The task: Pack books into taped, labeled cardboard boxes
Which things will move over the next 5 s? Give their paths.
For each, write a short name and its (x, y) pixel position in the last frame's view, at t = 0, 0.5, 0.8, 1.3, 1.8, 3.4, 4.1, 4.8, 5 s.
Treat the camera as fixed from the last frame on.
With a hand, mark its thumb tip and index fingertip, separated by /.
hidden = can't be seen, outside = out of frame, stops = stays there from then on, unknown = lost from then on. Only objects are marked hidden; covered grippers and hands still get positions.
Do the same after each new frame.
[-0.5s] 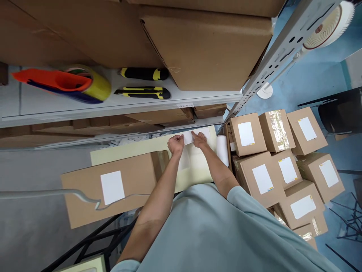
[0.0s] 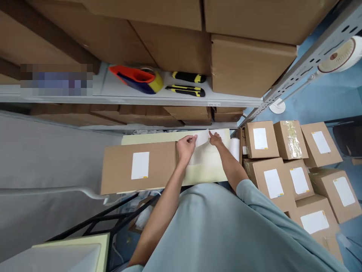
white shipping label: (201, 142) (139, 197) (87, 207) (36, 235) (18, 242) (69, 239) (43, 234) (49, 245) (53, 245)
left hand: (195, 136)/(194, 139) (138, 181)/(143, 181) (89, 230)/(111, 213) (48, 254)/(78, 235) (19, 269)/(61, 242) outside (39, 240)/(87, 214) (64, 236)/(90, 219) (69, 236)/(89, 220)
right hand: (210, 138)/(209, 132) (152, 195)/(161, 190) (101, 204)/(121, 193) (56, 228)/(92, 208) (44, 231)/(80, 210) (93, 232)/(120, 220) (85, 228)/(100, 220) (86, 231)/(107, 221) (85, 232)/(107, 224)

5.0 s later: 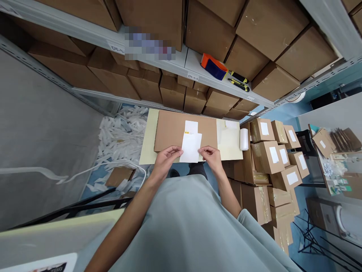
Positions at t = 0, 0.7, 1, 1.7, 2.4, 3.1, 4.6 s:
white shipping label: (191, 147) (186, 147) (189, 147) (193, 132) stops
left hand: (185, 151)/(181, 151) (181, 146)/(181, 143) (177, 144)/(178, 144) (185, 131)/(184, 133) (185, 130)/(184, 132) (185, 131)/(184, 133) (189, 135)/(187, 125)
right hand: (197, 149)/(198, 152) (195, 155)/(193, 157) (198, 148)/(197, 152) (200, 134)/(201, 137) (197, 131)/(198, 134) (197, 133)/(198, 136) (199, 134)/(199, 129)

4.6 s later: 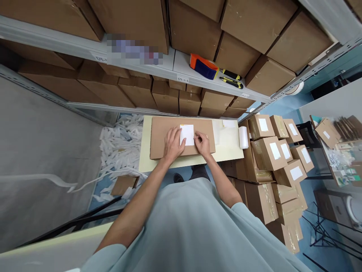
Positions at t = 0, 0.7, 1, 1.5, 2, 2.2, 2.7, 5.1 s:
long taped cardboard box: (182, 137) (182, 137) (182, 137) (182, 137) (179, 142) (172, 149) (198, 194) (264, 226)
white shipping label: (187, 135) (185, 136) (186, 136) (185, 136) (183, 135) (178, 129) (209, 157) hidden
left hand: (185, 139)/(182, 129) (182, 140)/(183, 129) (185, 138)/(185, 129) (179, 148)/(177, 137) unknown
right hand: (195, 137)/(195, 132) (187, 136)/(188, 127) (187, 140)/(187, 130) (193, 141)/(196, 132) (208, 151)/(206, 146) (211, 151)/(209, 143) (241, 196)/(237, 176) (266, 236)/(264, 237)

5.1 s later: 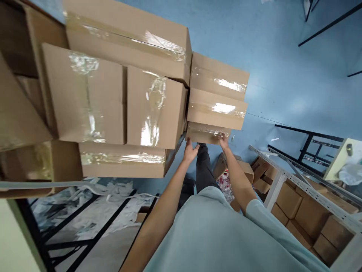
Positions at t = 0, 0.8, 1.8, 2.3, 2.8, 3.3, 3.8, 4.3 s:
long taped cardboard box: (207, 134) outside hidden hidden hidden hidden hidden hidden
left hand: (198, 145)/(191, 136) outside outside unknown
right hand: (218, 136)/(222, 132) outside outside outside outside outside outside unknown

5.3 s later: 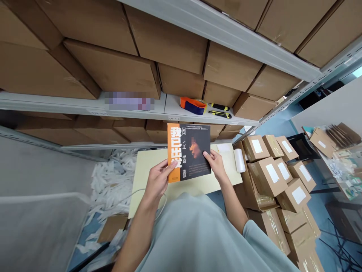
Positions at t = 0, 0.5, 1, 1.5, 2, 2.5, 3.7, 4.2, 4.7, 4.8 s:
black and orange book: (189, 152) (191, 151) (199, 154) (188, 170) (189, 161) (193, 169) (190, 167) (183, 169) (190, 167) (190, 168)
left hand: (179, 162)/(179, 159) (186, 165)/(186, 164) (199, 175)/(200, 169) (173, 171)/(176, 171) (188, 170)/(189, 168) (180, 168)/(178, 167) (176, 172)/(174, 173) unknown
right hand: (204, 152)/(200, 152) (182, 167)/(192, 149) (189, 164)/(193, 153) (204, 166)/(199, 168) (191, 173)/(193, 159) (207, 167)/(200, 164) (208, 163)/(201, 161) (209, 162)/(203, 159) (191, 169)/(188, 168) (197, 167)/(192, 167)

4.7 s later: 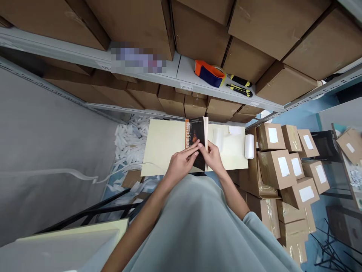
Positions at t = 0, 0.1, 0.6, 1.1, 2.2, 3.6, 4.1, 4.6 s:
black and orange book: (197, 142) (197, 143) (197, 142) (193, 136) (164, 139) (163, 134) stops
roll of white foam wrap: (249, 147) (249, 147) (249, 147) (249, 147) (249, 147) (250, 142) (237, 142) (243, 145)
left hand: (198, 151)/(200, 145) (192, 145)/(190, 137) (186, 144)/(179, 142) (179, 141)/(175, 136) (152, 145)/(149, 138) (205, 145)/(201, 144) (176, 151)/(175, 150) (170, 144)/(167, 142)
right hand: (198, 144)/(195, 143) (204, 143)/(199, 143) (216, 144)/(207, 138) (214, 144)/(206, 135) (171, 133)/(171, 137) (244, 149)/(248, 142) (235, 151)/(239, 142) (240, 153)/(242, 147)

